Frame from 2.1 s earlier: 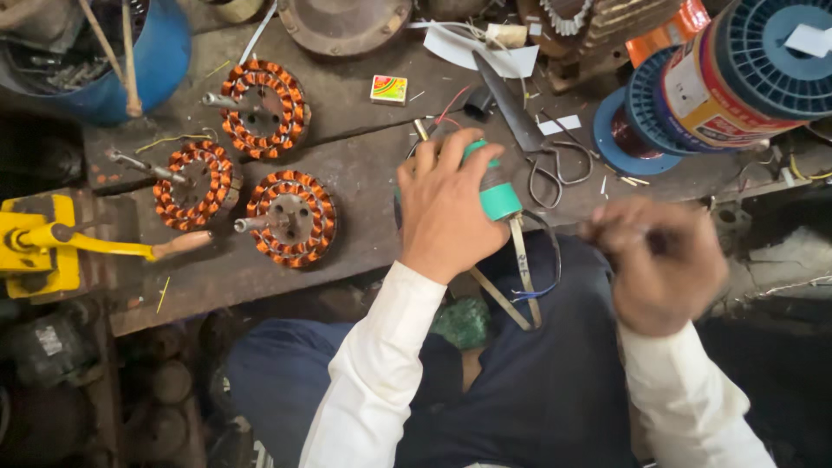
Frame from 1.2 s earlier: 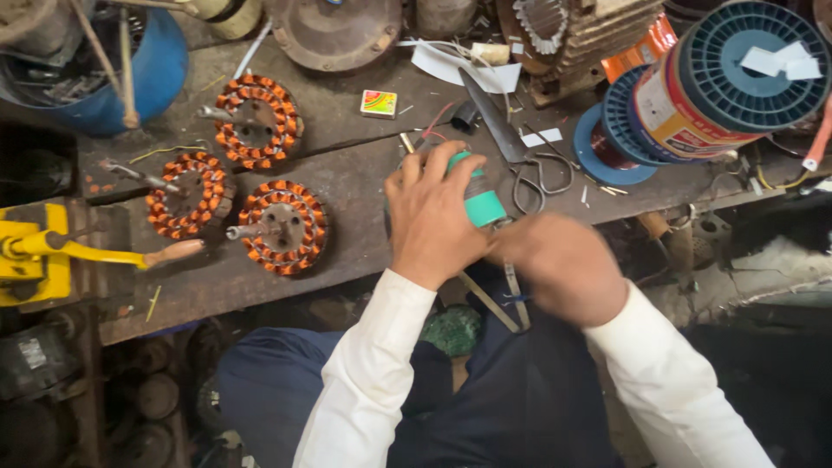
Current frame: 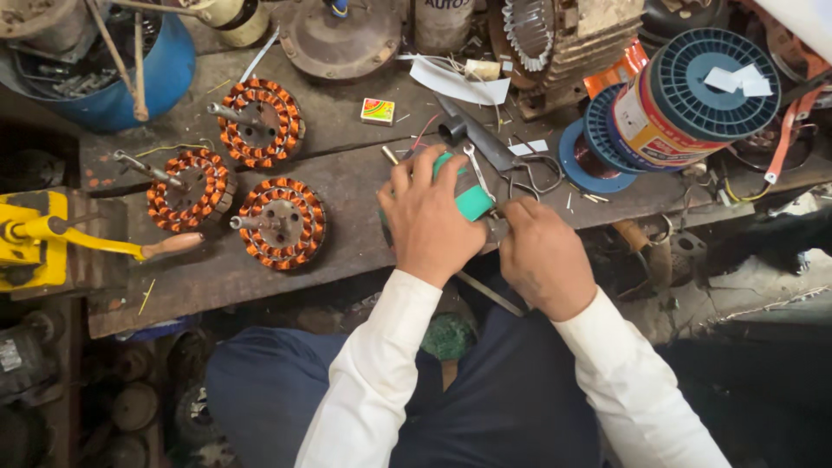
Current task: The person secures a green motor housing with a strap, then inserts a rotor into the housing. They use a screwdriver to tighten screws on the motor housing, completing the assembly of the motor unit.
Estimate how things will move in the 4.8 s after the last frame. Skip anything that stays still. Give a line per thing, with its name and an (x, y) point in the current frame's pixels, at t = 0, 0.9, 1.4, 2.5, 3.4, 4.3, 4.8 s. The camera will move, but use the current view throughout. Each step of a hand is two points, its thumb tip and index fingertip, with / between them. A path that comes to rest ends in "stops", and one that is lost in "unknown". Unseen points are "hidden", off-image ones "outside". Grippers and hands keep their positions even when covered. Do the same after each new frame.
V-shaped metal strap bracket: (499, 298) (490, 288) (492, 288) (493, 290) (504, 290) (492, 299) (501, 276)
left hand: (472, 215)/(464, 161) (480, 228)/(454, 159) (478, 231)/(454, 158) (475, 235)/(453, 160) stops
right hand: (511, 234)/(504, 212) (492, 223)/(496, 212) (502, 225)/(511, 210) (514, 231)/(504, 221) (496, 238)/(496, 218) (485, 228)/(499, 222) (497, 233)/(502, 216)

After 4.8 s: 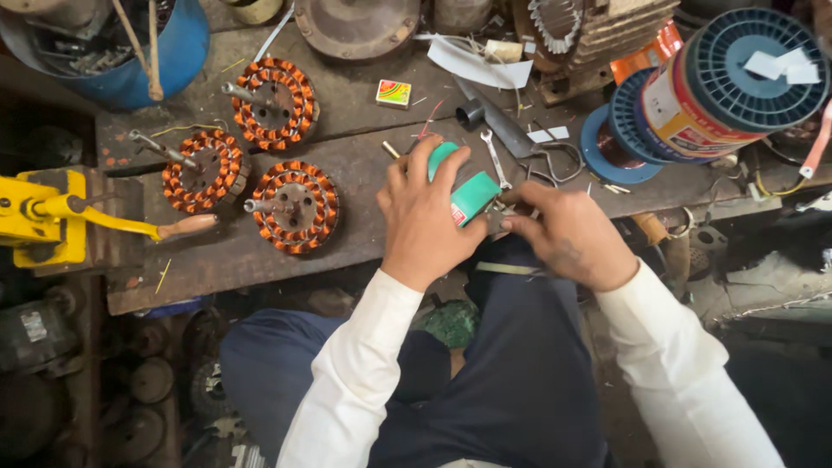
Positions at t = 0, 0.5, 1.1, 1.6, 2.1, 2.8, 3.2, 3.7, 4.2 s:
V-shaped metal strap bracket: (510, 268) (499, 240) (499, 226) (496, 224) (494, 221) (545, 214) (507, 130) (503, 124) (503, 124)
long thin bolt: hidden hidden hidden hidden hidden (383, 146) (453, 144) (468, 139) (458, 149)
left hand: (480, 221)/(465, 151) (496, 181)/(459, 147) (418, 151)/(416, 125) (416, 134)/(401, 155) (416, 139)/(402, 146) (340, 109)/(349, 135) (427, 130)/(419, 148) (431, 126)/(413, 139) (429, 144)/(415, 113)
right hand: (507, 223)/(513, 205) (508, 192)/(509, 185) (499, 178)/(506, 168) (497, 180)/(502, 171) (498, 177)/(501, 167) (567, 163)/(575, 154) (544, 67)/(550, 64) (514, 145)/(521, 128) (516, 134)/(508, 145)

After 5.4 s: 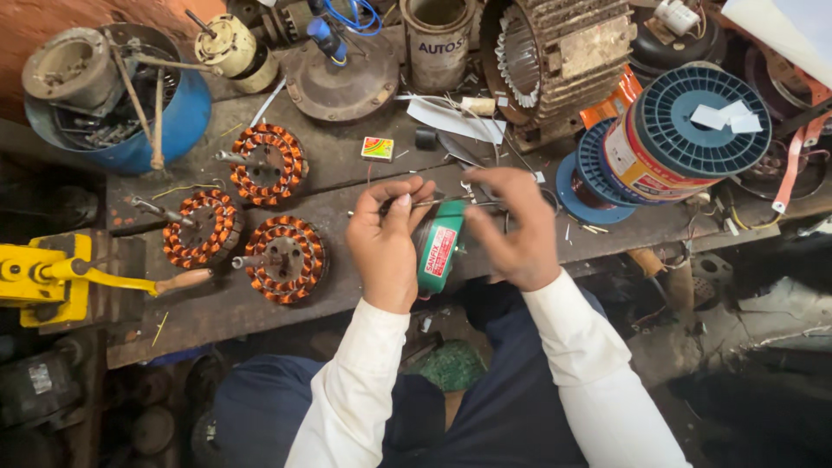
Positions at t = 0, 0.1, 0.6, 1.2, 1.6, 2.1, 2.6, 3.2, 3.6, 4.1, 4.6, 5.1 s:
green motor with cable: (426, 243) (426, 243) (419, 251) (405, 261) (414, 250) (414, 241) stops
small steel spanner: (471, 200) (471, 200) (471, 200) (471, 200) (472, 218) (490, 215) (483, 227) (471, 230) (473, 246) (474, 262) (478, 220) (451, 270)
left hand: (404, 196)/(406, 186) (412, 194)/(411, 183) (466, 288)/(390, 228) (428, 291)/(409, 230) (435, 274)/(426, 211) (437, 261)/(432, 202) (439, 259)/(435, 198) stops
right hand: (479, 205)/(480, 177) (469, 204)/(470, 189) (547, 179)/(556, 178) (489, 223)/(500, 223) (490, 223)/(494, 209) (500, 227)/(501, 215) (505, 220)/(501, 216) (507, 222)/(480, 207) (430, 310)/(411, 286) (483, 292)/(478, 288) (495, 214)/(501, 199) (463, 333)/(450, 318)

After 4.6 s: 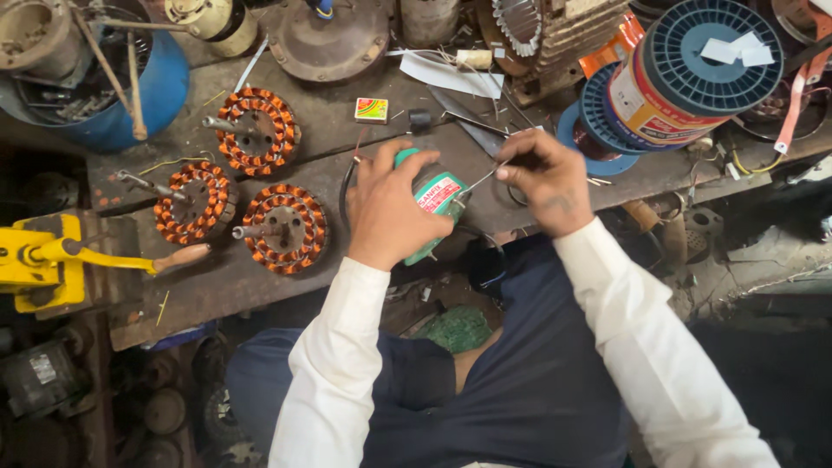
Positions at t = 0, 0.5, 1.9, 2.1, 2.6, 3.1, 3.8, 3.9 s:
small steel spanner: (481, 181) (459, 228) (469, 157) stops
left hand: (442, 223)/(433, 156) (443, 225)/(434, 154) (454, 217)/(438, 160) (454, 219)/(437, 159) (459, 215)/(428, 150) (462, 211)/(436, 155) (452, 214)/(431, 151) (453, 218)/(431, 153)
right hand: (497, 175)/(502, 158) (473, 292)/(459, 278) (473, 211)/(474, 203) (503, 200)/(500, 199) (470, 206)/(475, 200) (473, 207)/(477, 203) (477, 213)/(472, 198) (486, 206)/(483, 185)

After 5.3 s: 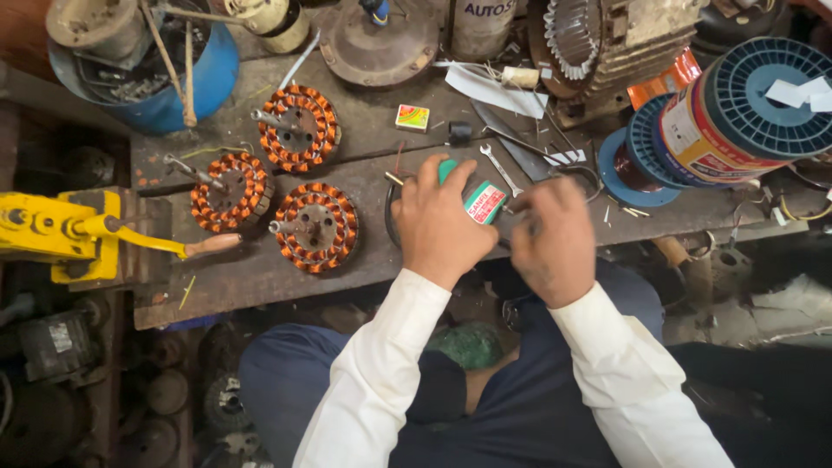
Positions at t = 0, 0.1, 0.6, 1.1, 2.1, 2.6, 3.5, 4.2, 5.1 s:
left hand: (489, 232)/(471, 165) (490, 230)/(471, 163) (485, 226)/(469, 161) (487, 232)/(435, 143) (434, 153)/(431, 167) (444, 143)/(437, 156) (441, 141)/(430, 160) (437, 141)/(427, 152) (438, 129)/(427, 154)
right hand: (525, 222)/(520, 205) (526, 219)/(518, 203) (515, 220)/(516, 202) (497, 217)/(502, 209) (504, 213)/(511, 200) (500, 210)/(508, 195) (503, 208)/(512, 195) (505, 203)/(513, 192) (506, 201)/(516, 190)

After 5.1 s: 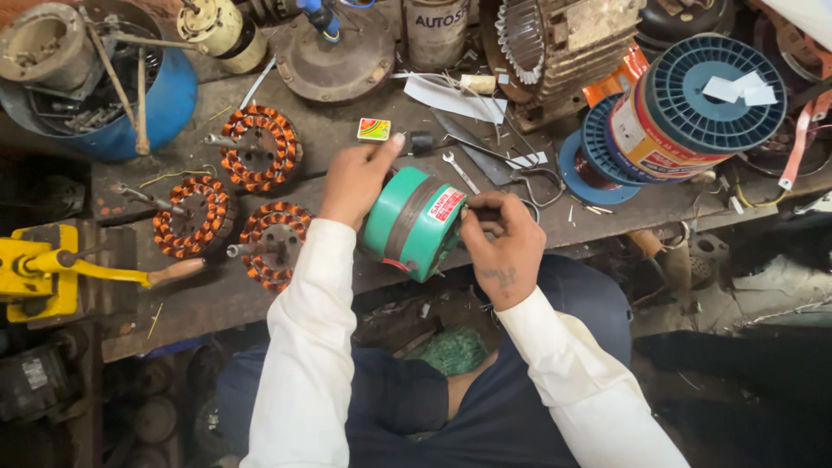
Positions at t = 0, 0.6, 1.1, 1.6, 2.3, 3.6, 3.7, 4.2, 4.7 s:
green motor with cable: (413, 221) (418, 221) (423, 216) (423, 216) (414, 209) (426, 199) (427, 197) stops
small steel spanner: (463, 175) (463, 175) (463, 175) (463, 175) (463, 175) (465, 172) (469, 175) (496, 196) (490, 195)
long thin bolt: hidden (386, 187) (424, 210) (427, 199) hidden hidden hidden hidden hidden
left hand: (397, 143)/(391, 167) (333, 164)/(342, 177) (379, 185)/(372, 194) (405, 195)/(390, 166) (434, 213)/(379, 164) (458, 248)/(393, 158) (452, 235)/(392, 155) (452, 233)/(413, 149) (452, 230)/(419, 149)
right hand: (466, 211)/(475, 200) (474, 216)/(480, 200) (477, 227)/(480, 210) (484, 208)/(473, 227) (517, 195)/(524, 186) (479, 192)/(491, 177) (479, 187)/(490, 176) (526, 180)/(528, 167) (516, 176)/(518, 167)

